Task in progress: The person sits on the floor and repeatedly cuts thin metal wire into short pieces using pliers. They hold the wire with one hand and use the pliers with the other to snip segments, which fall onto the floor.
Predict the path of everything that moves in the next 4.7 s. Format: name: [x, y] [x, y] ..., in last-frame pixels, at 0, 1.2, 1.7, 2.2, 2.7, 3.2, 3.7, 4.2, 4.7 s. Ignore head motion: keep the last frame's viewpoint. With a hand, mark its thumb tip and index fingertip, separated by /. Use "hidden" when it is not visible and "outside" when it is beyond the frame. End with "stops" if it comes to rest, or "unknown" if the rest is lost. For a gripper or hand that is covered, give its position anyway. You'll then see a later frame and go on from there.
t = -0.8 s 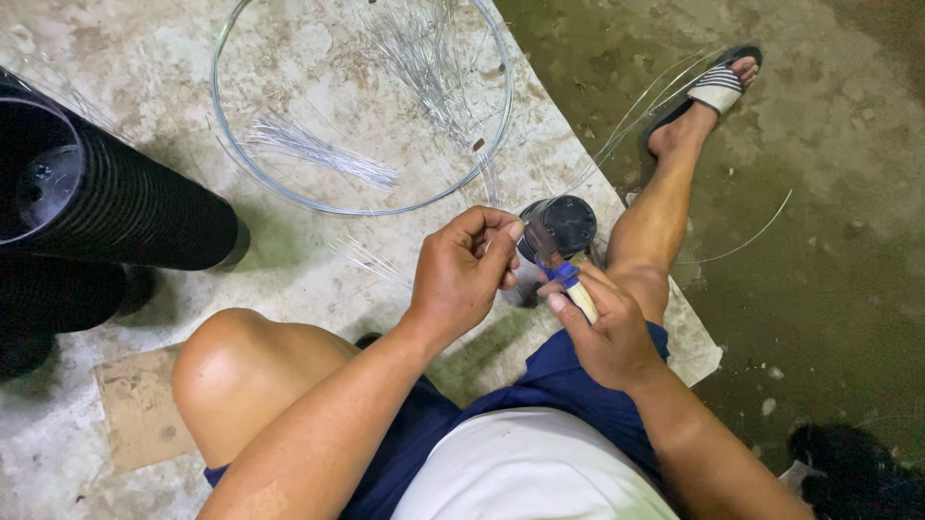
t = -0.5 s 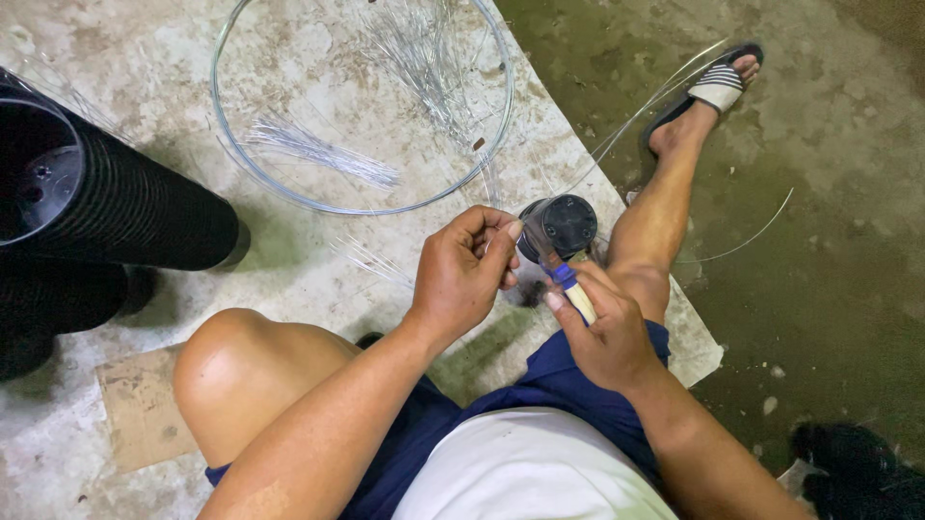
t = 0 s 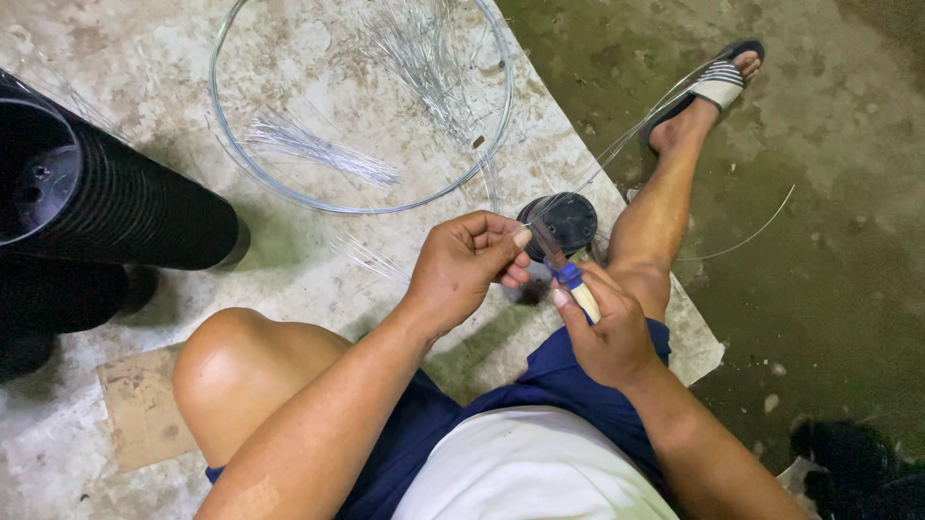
pliers with blue and cream handles: [568, 273] [567, 272] [561, 275] [567, 277] [570, 281] [576, 278] [649, 217] [646, 204] [597, 205]
bunch of long thin wires: [611, 152] [612, 151] [610, 155] [610, 159] [605, 154] [620, 141] [654, 164] [664, 176] [631, 166]
left hand: [523, 238]/[525, 239] [515, 231]/[520, 233] [520, 236]/[523, 235] [527, 244]/[521, 229] [523, 241]/[529, 251] [525, 244]/[533, 247] [542, 264]/[550, 274] [542, 270]/[537, 244] [525, 247]/[528, 249]
right hand: [559, 295]/[556, 288] [561, 300]/[550, 289] [553, 301]/[546, 287] [561, 305]/[555, 292] [560, 306]/[552, 291] [568, 307]/[556, 293] [586, 247]/[614, 249] [579, 227]/[608, 243] [569, 236]/[577, 237]

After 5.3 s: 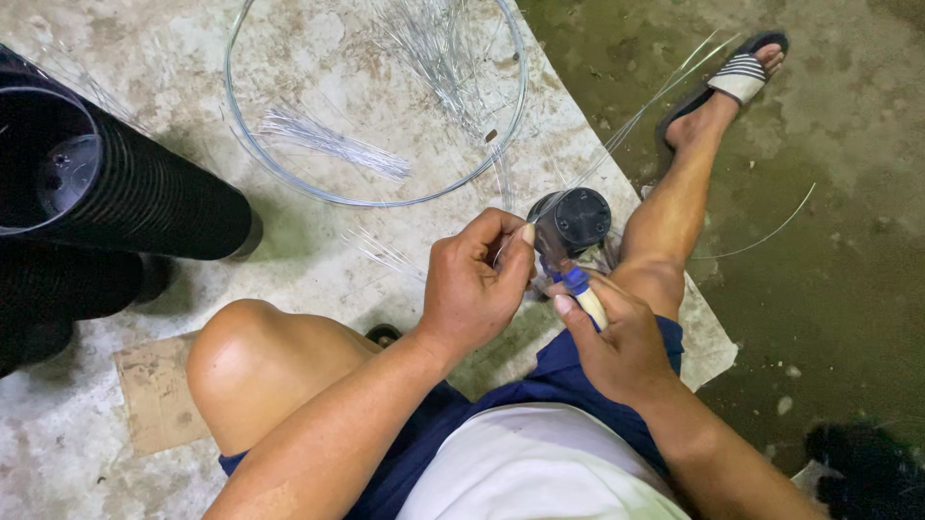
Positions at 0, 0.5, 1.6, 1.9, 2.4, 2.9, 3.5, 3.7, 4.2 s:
pliers with blue and cream handles: [571, 277] [570, 277] [569, 274] [571, 275] [579, 274] [587, 276] [586, 278] [591, 279] [597, 286]
bunch of long thin wires: [614, 143] [621, 146] [620, 134] [625, 138] [607, 130] [644, 134] [641, 145] [638, 150] [626, 125]
left hand: [530, 234]/[527, 244] [527, 229]/[533, 246] [518, 223]/[531, 241] [517, 227]/[530, 242] [523, 224]/[539, 239] [537, 229]/[545, 242] [539, 235]/[551, 247] [520, 219]/[554, 251] [550, 249]/[551, 268]
right hand: [562, 302]/[556, 292] [561, 293]/[562, 273] [559, 292]/[563, 270] [560, 287]/[565, 267] [565, 296]/[561, 288] [577, 293]/[577, 278] [575, 295]/[575, 276] [578, 292]/[579, 276] [583, 298]/[581, 285]

